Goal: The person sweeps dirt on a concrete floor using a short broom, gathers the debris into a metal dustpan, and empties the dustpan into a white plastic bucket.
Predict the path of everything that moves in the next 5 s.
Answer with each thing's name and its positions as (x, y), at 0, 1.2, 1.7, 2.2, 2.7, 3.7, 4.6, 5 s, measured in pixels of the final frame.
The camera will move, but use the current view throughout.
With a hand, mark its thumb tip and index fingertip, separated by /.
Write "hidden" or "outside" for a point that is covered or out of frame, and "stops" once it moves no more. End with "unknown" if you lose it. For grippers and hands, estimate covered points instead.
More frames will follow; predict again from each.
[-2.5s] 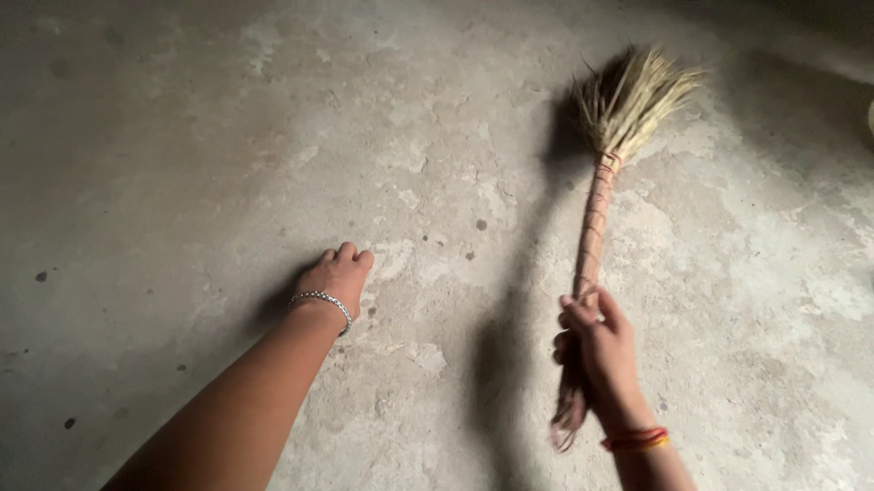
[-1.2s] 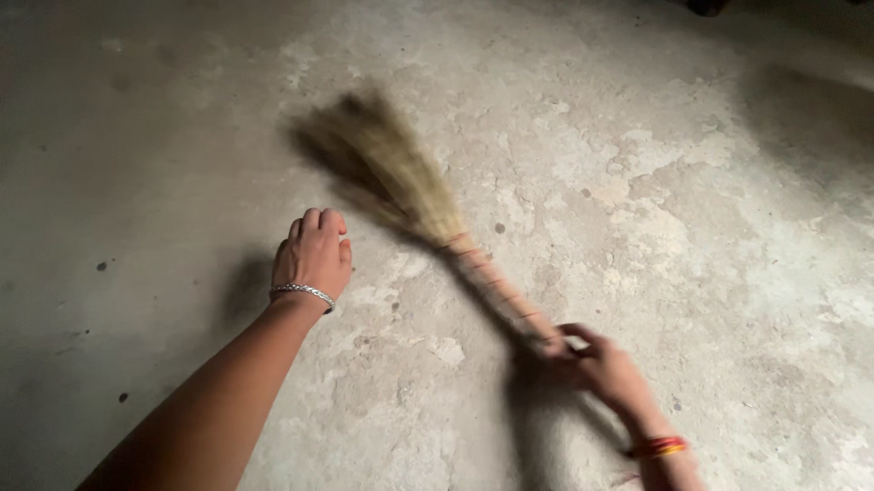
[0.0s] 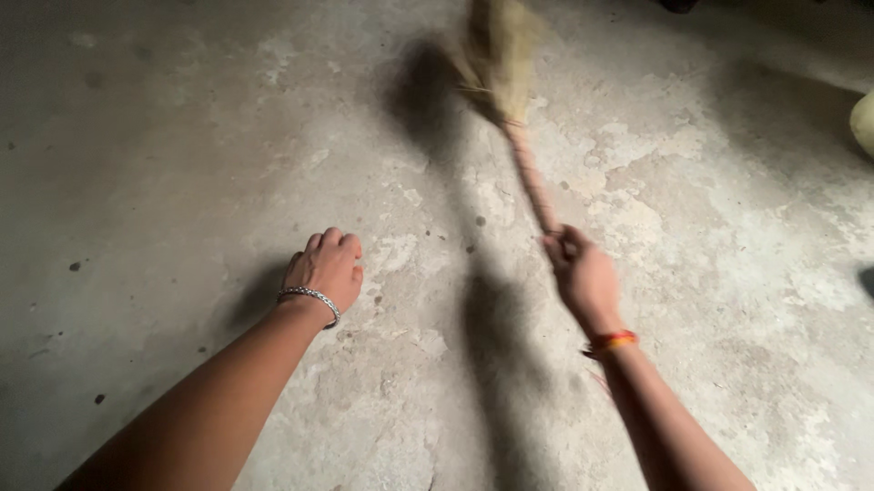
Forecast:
short straw broom: (523, 157) (442, 176) (538, 144) (639, 200) (678, 221) outside (845, 273) (737, 200)
left hand: (356, 271)/(354, 255) (418, 294)/(418, 264) (409, 296)/(416, 268) (414, 293)/(420, 253) (579, 286)/(592, 260) (791, 302)/(804, 282) outside outside
right hand: (545, 235)/(555, 229) (483, 236)/(502, 228) (553, 214)/(569, 222) (643, 267)/(646, 282) (661, 286)/(674, 286) outside (802, 331)/(795, 326) (726, 260)/(739, 231)

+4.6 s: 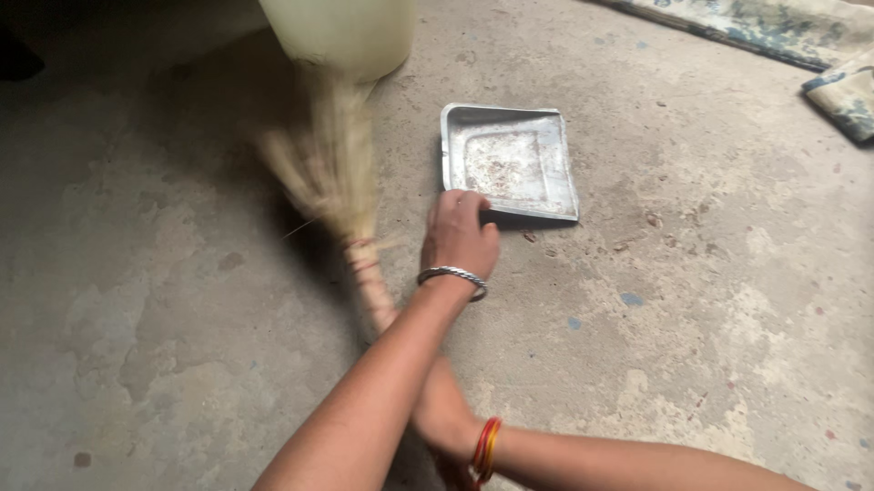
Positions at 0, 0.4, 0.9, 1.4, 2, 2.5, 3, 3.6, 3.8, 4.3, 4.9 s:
short straw broom: (366, 273) (237, 296) (339, 370) (446, 298) (415, 353) (387, 462) (489, 281) (492, 290) (489, 348) (570, 217) (656, 189)
left hand: (492, 231)/(486, 213) (496, 223)/(496, 203) (368, 230)/(371, 212) (313, 265)/(318, 246) (313, 253)/(314, 234) (283, 256)/(282, 233) (270, 249)/(267, 225) (265, 260)/(268, 235) (273, 248)/(281, 229) (255, 232)/(251, 211) (429, 206)/(408, 181)
right hand: (382, 366)/(388, 344) (291, 352)/(281, 305) (377, 433)/(377, 372) (460, 359)/(469, 323) (462, 417)/(465, 373) outside/(458, 457) (549, 335)/(563, 323) (533, 321)/(555, 312) (540, 368)/(572, 356) (616, 255)/(631, 270) (699, 231)/(684, 211)

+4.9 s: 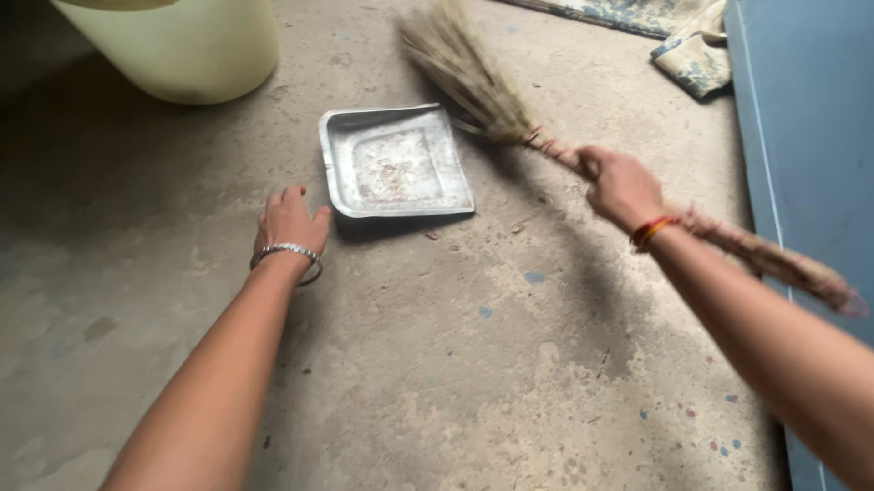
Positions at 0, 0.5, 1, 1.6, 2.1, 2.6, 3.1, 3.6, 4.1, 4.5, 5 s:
short straw broom: (549, 146) (590, 168) (645, 191) (564, 245) (504, 286) (462, 316) (362, 384) (444, 297) (478, 213) (611, 174) (568, 249)
metal dustpan: (395, 162) (382, 164) (309, 220) (204, 222) (164, 202) (109, 209) outside outside (196, 214) (280, 210) (305, 209)
left hand: (326, 209)/(299, 187) (318, 189)/(304, 176) (235, 226)/(222, 237) (124, 219)/(109, 239) (75, 197)/(68, 220) (9, 208)/outside outside outside (123, 219)/(106, 229) (210, 215)/(203, 227) (243, 215)/(235, 223)
right hand: (594, 180)/(578, 163) (592, 212)/(596, 179) (623, 234)/(648, 193) (556, 305)/(576, 243) (493, 349)/(518, 289) (449, 388)/(467, 313) (395, 458)/(381, 385) (455, 350)/(451, 295) (499, 260)/(493, 261) (597, 213)/(625, 191) (589, 300)/(575, 259)

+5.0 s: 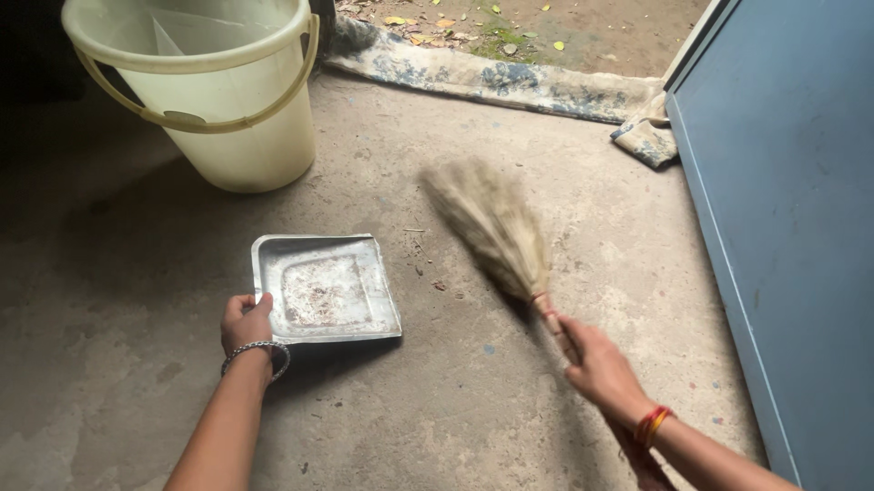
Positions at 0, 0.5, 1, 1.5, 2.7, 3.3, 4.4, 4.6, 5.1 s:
short straw broom: (549, 316) (548, 239) (490, 296) (503, 318) (456, 370) (477, 308) (483, 349) (532, 359) (445, 393)
metal dustpan: (325, 288) (329, 290) (321, 294) (316, 297) (290, 317) (263, 324) (243, 341) (231, 349) (220, 367)
left hand: (270, 296)/(262, 303) (278, 300)/(270, 308) (270, 302)/(260, 307) (265, 304)/(257, 306) (237, 324)/(229, 324) (203, 345)/(193, 344) (179, 363)/(166, 363) (165, 373)/(153, 374) (151, 397)/(142, 397)
right hand: (571, 362)/(556, 326) (545, 250)/(545, 247) (501, 316)/(496, 302) (505, 335)/(493, 318) (469, 413)/(452, 368) (491, 334)/(475, 316) (497, 392)/(485, 351) (525, 397)/(516, 360) (475, 450)/(451, 391)

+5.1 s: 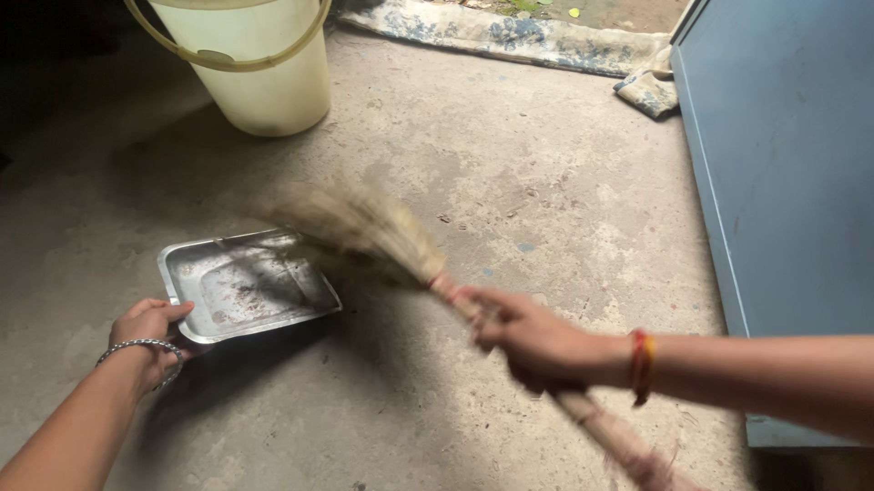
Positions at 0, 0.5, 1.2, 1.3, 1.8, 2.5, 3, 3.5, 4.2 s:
short straw broom: (455, 296) (460, 220) (542, 254) (512, 279) (370, 370) (381, 412) (359, 257) (322, 394) (450, 269)
metal dustpan: (249, 285) (202, 311) (184, 336) (177, 344) (140, 360) (123, 401) (107, 411) (68, 443) (84, 436)
left hand: (189, 305)/(181, 305) (130, 339)/(125, 339) (109, 372)/(106, 373) (98, 382)/(96, 381) (73, 397)/(74, 400) (39, 460)/(24, 466) (20, 474)/(8, 481) outside outside
right hand: (481, 342)/(461, 298) (479, 255)/(461, 223) (538, 286)/(533, 253) (515, 320)/(506, 286) (406, 424)/(376, 369) (414, 469)/(390, 402) (384, 301)/(362, 254) (360, 431)/(335, 384) (471, 312)/(469, 293)

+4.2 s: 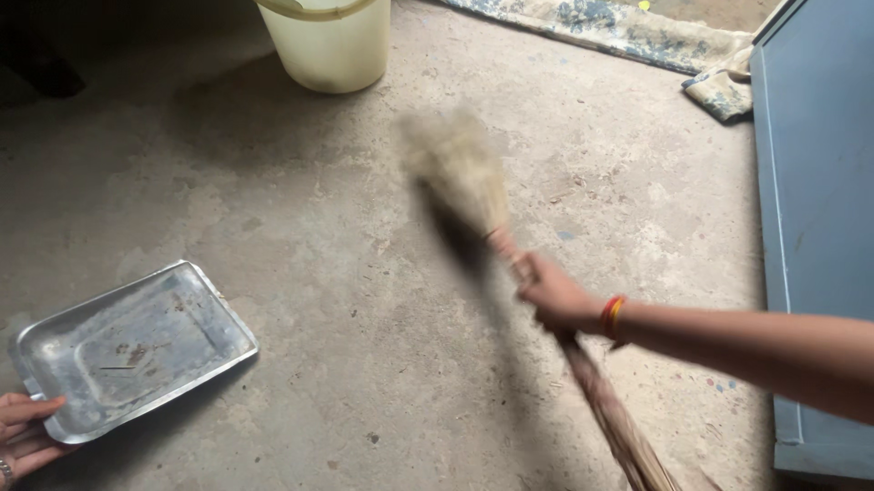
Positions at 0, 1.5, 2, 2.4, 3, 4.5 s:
short straw broom: (507, 252) (406, 305) (416, 268) (399, 311) (505, 274) (523, 215)
metal dustpan: (134, 351) (109, 391) (117, 384) (180, 333) (278, 254) (309, 143)
left hand: (57, 403)/(50, 405) (25, 454)/(8, 461) (36, 451)/(17, 459) (119, 379)/(113, 382) (230, 292)/(220, 291) (252, 170)/(244, 170)
right hand: (521, 297)/(520, 278) (435, 343)/(414, 310) (441, 320)/(441, 273) (442, 357)/(417, 309) (516, 316)/(513, 280) (529, 268)/(537, 227)

